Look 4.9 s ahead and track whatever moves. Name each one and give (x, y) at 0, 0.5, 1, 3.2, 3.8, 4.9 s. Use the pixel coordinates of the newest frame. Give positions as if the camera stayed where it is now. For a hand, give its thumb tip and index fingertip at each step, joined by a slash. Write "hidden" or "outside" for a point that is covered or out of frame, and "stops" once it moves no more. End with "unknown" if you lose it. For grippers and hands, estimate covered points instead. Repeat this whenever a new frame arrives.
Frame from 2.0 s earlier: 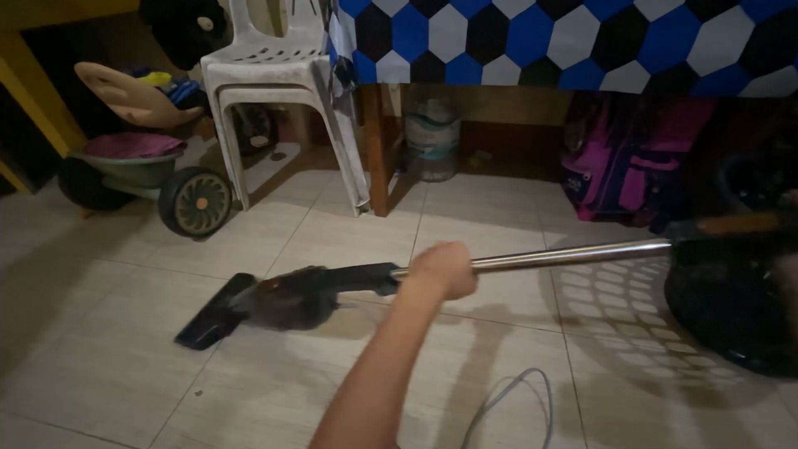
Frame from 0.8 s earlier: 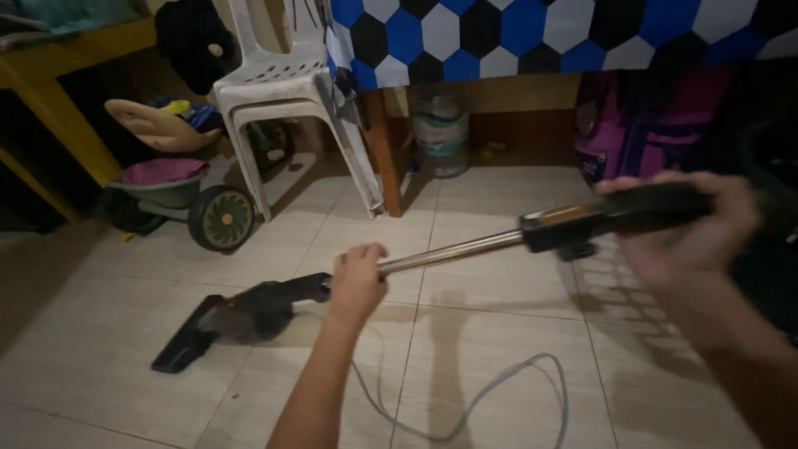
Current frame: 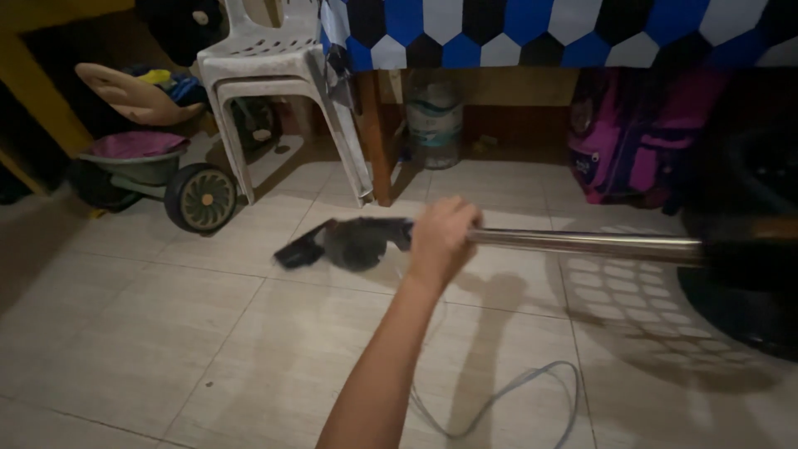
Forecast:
black corded stick vacuum cleaner: (399, 232) (368, 205) (357, 179) (369, 250) (260, 231) (347, 215)
left hand: (467, 233)/(473, 226) (395, 250)/(376, 204) (383, 259)/(372, 221) (459, 253)/(455, 248) (333, 268)/(313, 224) (432, 254)/(399, 200)

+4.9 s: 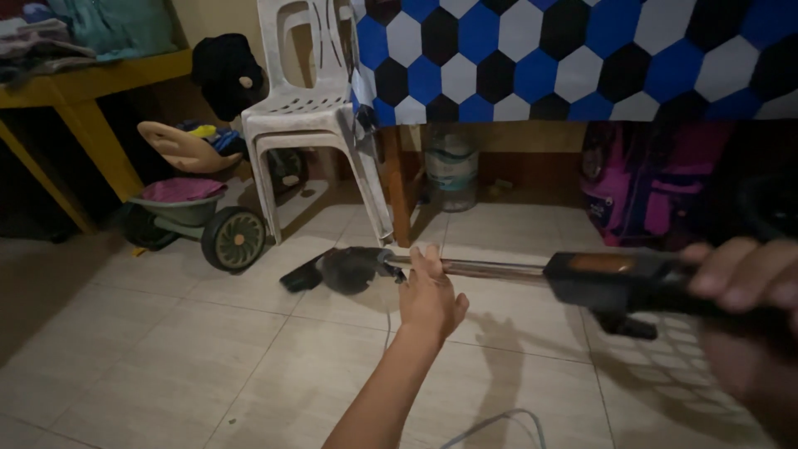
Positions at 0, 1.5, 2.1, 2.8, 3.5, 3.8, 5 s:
black corded stick vacuum cleaner: (384, 258) (326, 212) (342, 230) (318, 199) (357, 222) (374, 224) (318, 219)
left hand: (462, 297)/(430, 245) (382, 358)/(347, 334) (374, 371)/(343, 346) (371, 369)/(341, 343) (372, 370)/(347, 353) (375, 376)/(352, 359) (377, 372)/(354, 351)
right hand: (785, 310)/(764, 301) (439, 218)/(433, 211) (593, 248)/(578, 245) (398, 186)/(392, 181) (601, 194)/(589, 199) (669, 198)/(654, 193) (435, 236)/(429, 231)

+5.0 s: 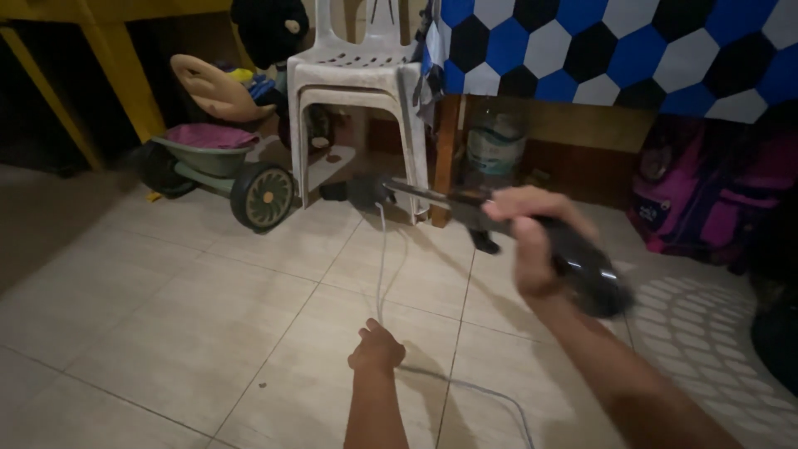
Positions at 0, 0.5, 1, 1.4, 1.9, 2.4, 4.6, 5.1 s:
black corded stick vacuum cleaner: (389, 186) (417, 209) (409, 180) (384, 167) (406, 193) (458, 218) (484, 236) (497, 275)
left hand: (392, 350)/(368, 327) (396, 350)/(368, 325) (395, 354)/(370, 331) (397, 352)/(367, 330) (400, 351)/(371, 328) (413, 345)/(385, 325) (558, 251)/(551, 231) (576, 288)/(568, 276)
right hand: (523, 217)/(515, 211) (791, 300)/(771, 293) (636, 148)/(619, 152) (494, 159)/(485, 157) (595, 233)/(583, 226) (751, 280)/(743, 252) unknown

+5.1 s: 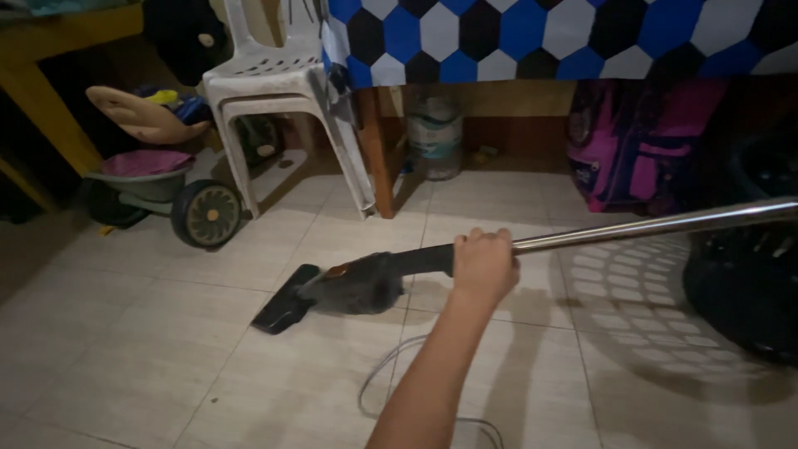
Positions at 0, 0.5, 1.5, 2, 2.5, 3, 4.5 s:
black corded stick vacuum cleaner: (436, 258) (315, 264) (310, 251) (440, 269) (378, 260) (241, 241) (405, 237)
left hand: (510, 261)/(503, 251) (372, 269)/(365, 253) (363, 276)/(351, 224) (505, 273)/(505, 216) (440, 261)/(436, 210) (350, 265)/(327, 219) (458, 263)/(462, 206)

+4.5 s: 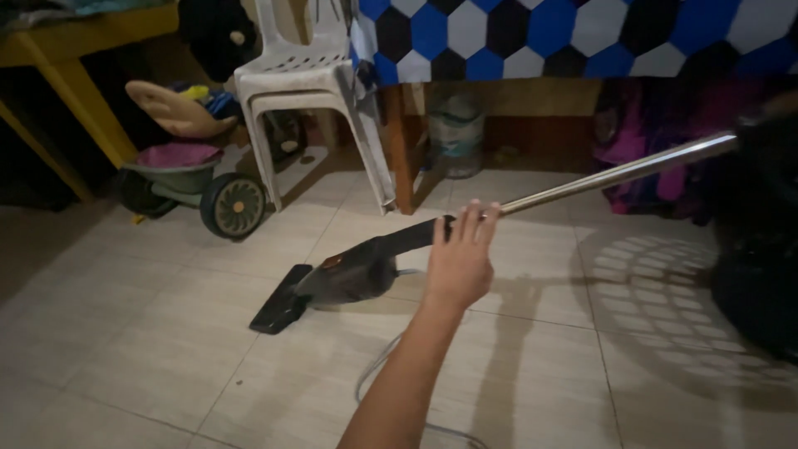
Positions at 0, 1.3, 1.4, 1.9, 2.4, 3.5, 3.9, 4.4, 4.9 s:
black corded stick vacuum cleaner: (426, 232) (211, 237) (218, 237) (297, 230) (383, 233) (304, 238) (257, 237) (273, 239) (308, 243)
left hand: (479, 260)/(485, 203) (366, 293)/(343, 238) (368, 291)/(340, 240) (356, 281)/(341, 259) (397, 303)/(372, 299) (476, 213)/(483, 218) (423, 219)/(434, 220) (476, 193)/(496, 197) (563, 177)/(595, 182)
right hand: (746, 113)/(712, 110) (395, 217)/(387, 226) (400, 221)/(391, 228) (566, 162)/(552, 167) outside (582, 171)/(571, 171) (464, 217)/(459, 222) (500, 243)/(499, 235) (652, 237)/(664, 162)

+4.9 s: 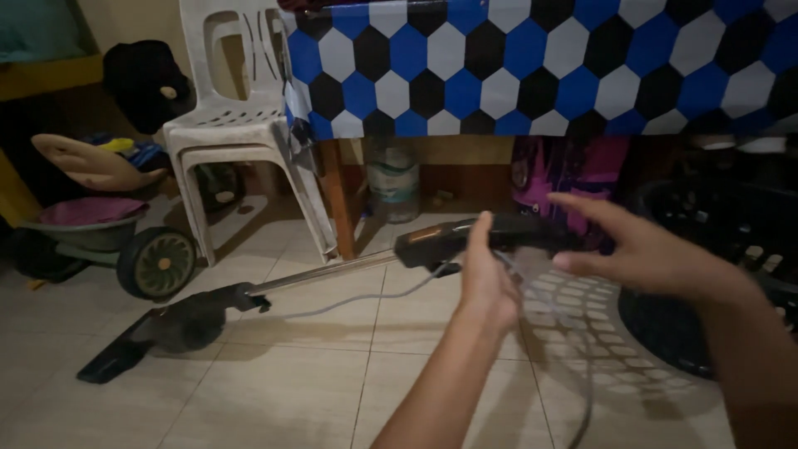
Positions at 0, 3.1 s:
black corded stick vacuum cleaner: (252, 291) (239, 322)
left hand: (480, 215)/(507, 217) (314, 322)/(299, 298)
right hand: (551, 260)/(555, 199) (569, 290)/(557, 263)

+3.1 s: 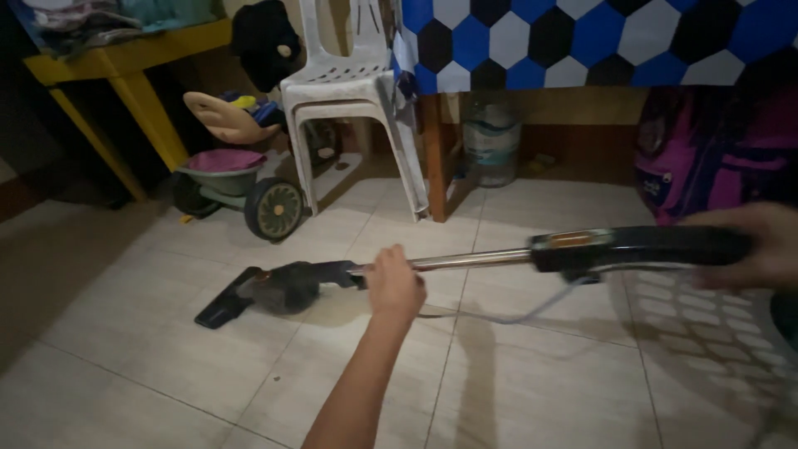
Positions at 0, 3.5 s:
black corded stick vacuum cleaner: (349, 271) (399, 290)
left hand: (414, 279)/(401, 256) (549, 316)/(555, 269)

